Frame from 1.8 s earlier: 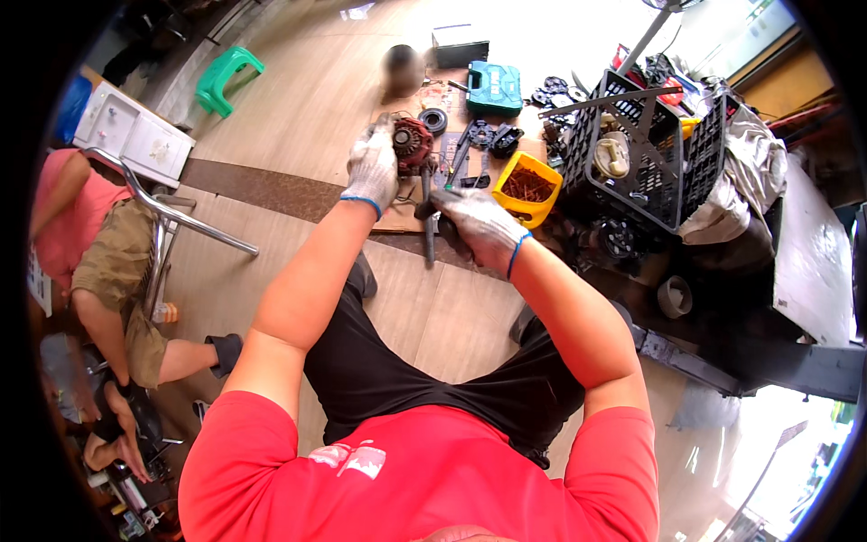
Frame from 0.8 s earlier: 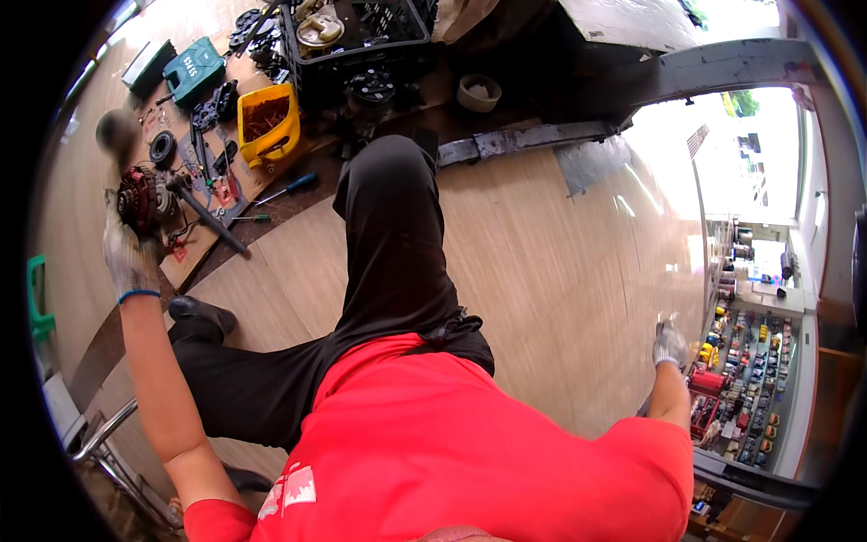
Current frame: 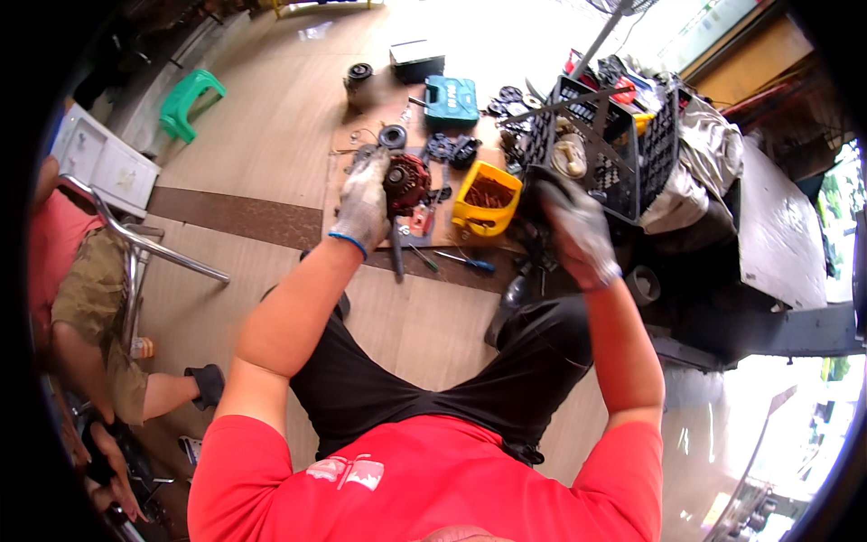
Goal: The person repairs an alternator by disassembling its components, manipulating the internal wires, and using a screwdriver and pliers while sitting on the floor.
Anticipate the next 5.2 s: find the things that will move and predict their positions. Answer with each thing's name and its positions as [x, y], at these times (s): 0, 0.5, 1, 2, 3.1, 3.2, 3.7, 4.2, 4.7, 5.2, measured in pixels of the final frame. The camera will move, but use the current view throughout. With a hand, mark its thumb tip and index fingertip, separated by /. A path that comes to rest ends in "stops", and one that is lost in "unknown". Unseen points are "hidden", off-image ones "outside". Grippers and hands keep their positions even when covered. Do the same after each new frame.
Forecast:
motor armature with red copper windings: [404, 183] [400, 193] [401, 192] [385, 194] [387, 175] [394, 179] [386, 170] [348, 143] [376, 156] [392, 174]
left hand: [379, 156]/[387, 150] [379, 160]/[398, 164] [382, 162]/[392, 164] [377, 156]/[380, 165] [374, 142]/[386, 150] [387, 147]/[390, 154] [365, 143]/[369, 154] [323, 120]/[332, 135] [345, 134]/[363, 141] [367, 150]/[385, 150]
right hand: [546, 196]/[542, 181] [420, 213]/[417, 215] [445, 210]/[447, 201] [503, 173]/[503, 170] [449, 182]/[442, 179] [430, 186]/[424, 185] [396, 210]/[391, 227] [461, 310]/[452, 324] [621, 427]/[623, 427] outside

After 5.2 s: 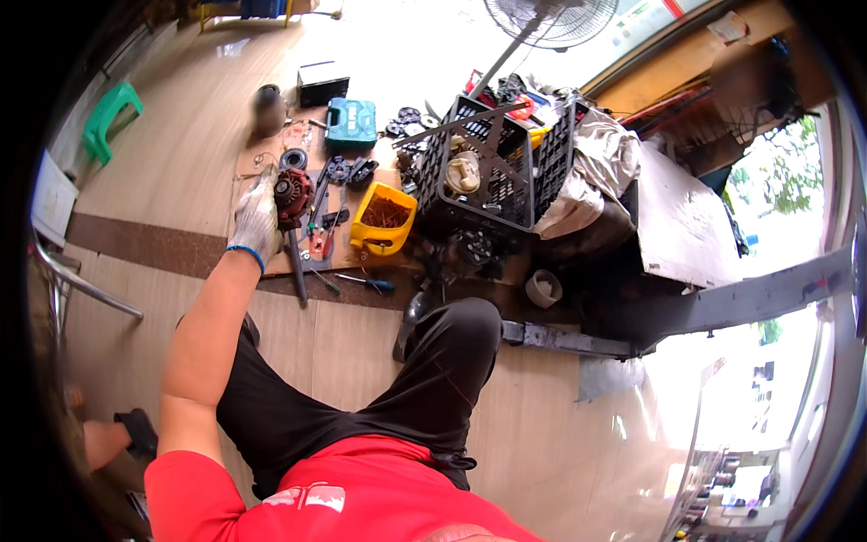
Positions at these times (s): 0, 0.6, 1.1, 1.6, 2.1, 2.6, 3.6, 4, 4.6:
motor armature with red copper windings: [291, 195] [292, 203] [295, 202] [302, 216] [277, 193] [259, 188] [280, 189] [261, 188] [296, 196]
left hand: [269, 172]/[286, 172] [271, 173]/[288, 174] [274, 185]/[279, 178] [290, 180]/[305, 184] [244, 179]/[256, 177] [237, 166]/[254, 165] [255, 168]/[263, 167] [239, 164]/[251, 166] [271, 168]/[286, 178]
right hand: [608, 529]/[612, 529] [596, 363]/[599, 357] [310, 220]/[299, 222] [336, 207]/[330, 210] [320, 260]/[326, 254] [323, 252]/[320, 237] [306, 226]/[300, 236] [320, 266]/[314, 273] [495, 424]/[491, 418]

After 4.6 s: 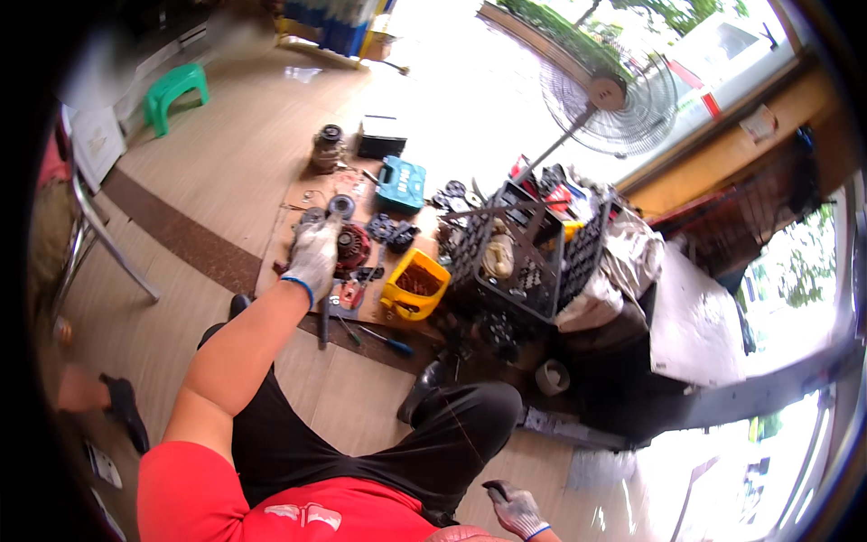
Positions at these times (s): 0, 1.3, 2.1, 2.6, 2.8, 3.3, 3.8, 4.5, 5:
motor armature with red copper windings: [349, 248] [350, 273] [347, 254] [342, 276] [337, 266] [290, 206] [309, 217] [351, 246] [336, 234]
left hand: [333, 216]/[343, 228] [351, 239]/[365, 251] [339, 221]/[355, 233] [351, 245]/[350, 246] [348, 232]/[342, 242] [261, 181]/[274, 186] [289, 185]/[305, 189] [332, 217]/[343, 221] [321, 207]/[337, 214]
right hand: [490, 494]/[487, 488] [375, 302]/[372, 294] [395, 321]/[403, 324] [447, 292]/[456, 297] [454, 291]/[461, 294] [392, 338]/[399, 339] [405, 320]/[401, 297] [367, 301]/[355, 316] [507, 485]/[506, 477]

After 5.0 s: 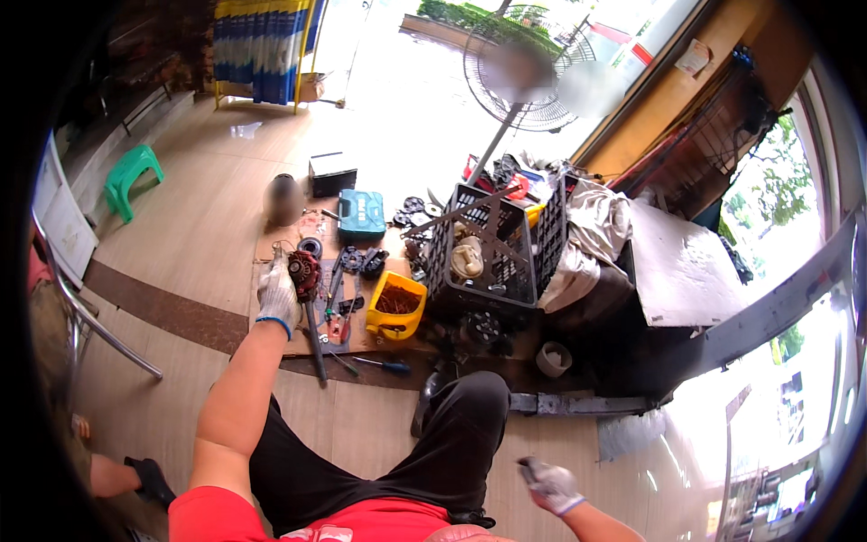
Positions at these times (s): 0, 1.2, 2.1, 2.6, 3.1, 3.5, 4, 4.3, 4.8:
motor armature with red copper windings: [302, 272] [321, 279] [304, 276] [275, 263] [317, 287] [306, 283] [281, 263] [281, 263] [319, 301]
left hand: [282, 251]/[298, 254] [304, 266]/[311, 260] [281, 252]/[293, 256] [257, 236]/[275, 241] [298, 255]/[307, 257] [292, 251]/[302, 257] [255, 242]/[274, 245] [255, 242]/[274, 245] [305, 266]/[316, 272]
right hand: [524, 472]/[521, 465] [358, 299]/[350, 292] [353, 334]/[355, 332] [350, 334]/[353, 305] [328, 309]/[318, 305] [331, 303]/[325, 311] [367, 355]/[365, 355] [369, 381]/[354, 372] [326, 329]/[322, 323]

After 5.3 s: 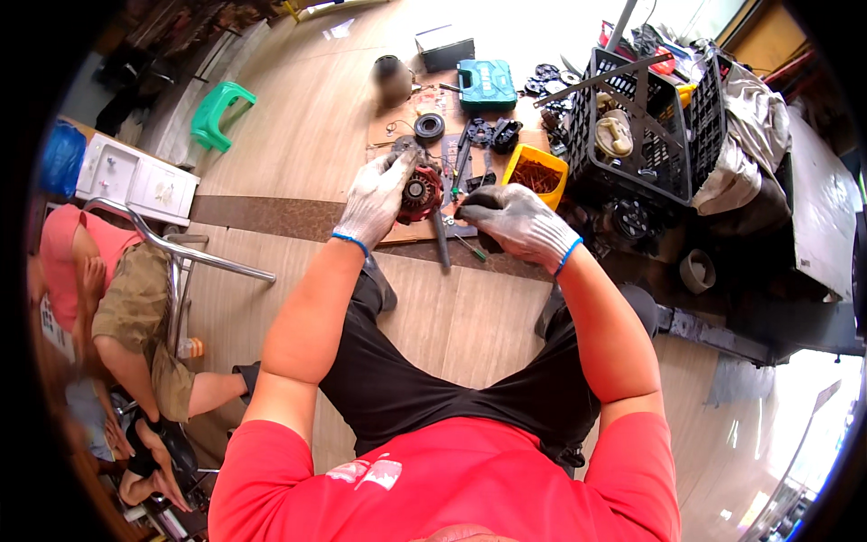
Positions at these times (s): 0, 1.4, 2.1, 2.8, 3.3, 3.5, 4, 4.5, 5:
motor armature with red copper windings: [419, 192] [432, 187] [447, 196] [431, 176] [379, 152] [392, 148] [405, 159] [420, 175] [438, 192]
left hand: [409, 151]/[419, 164] [415, 167]/[426, 151] [446, 156]/[451, 153] [410, 150]/[422, 150] [346, 129]/[363, 135] [360, 130]/[378, 132] [392, 129]/[415, 130] [408, 137]/[431, 151] [421, 149]/[452, 159]
right hand: [464, 211]/[467, 220] [440, 210]/[432, 208] [454, 204]/[445, 202] [459, 195]/[452, 206] [470, 258]/[465, 254] [536, 329]/[521, 321] [638, 475]/[642, 472] [665, 380]/[687, 359] [445, 254]/[432, 234]

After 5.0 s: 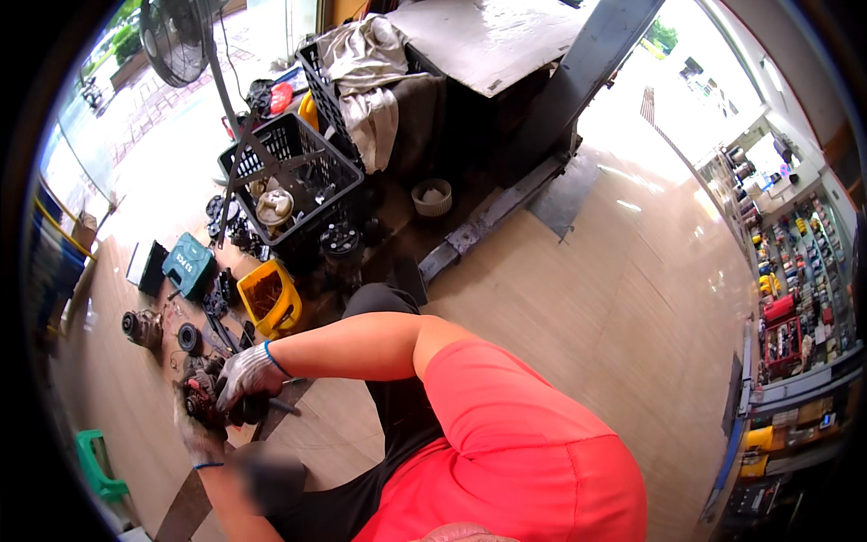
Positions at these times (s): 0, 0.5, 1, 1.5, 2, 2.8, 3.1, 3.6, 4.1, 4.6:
motor armature with red copper windings: [206, 392] [208, 400] [209, 397] [206, 395] [193, 402] [166, 416] [159, 425] [192, 398] stops
left hand: [174, 379]/[193, 362] [181, 382]/[193, 374] [177, 381]/[191, 376] [181, 389]/[187, 387] [169, 390]/[183, 383] [146, 424]/[151, 412] [138, 432]/[145, 421] [169, 398]/[173, 388] [168, 394]/[178, 386] [164, 390]/[173, 380]
right hand: [250, 419]/[231, 418] [233, 389]/[234, 381] [213, 354]/[223, 349] [225, 397]/[233, 390] [247, 371]/[249, 369] [287, 428]/[291, 423] [285, 428]/[267, 400] [217, 419]/[223, 418] [216, 381]/[222, 377] [213, 383]/[216, 378]

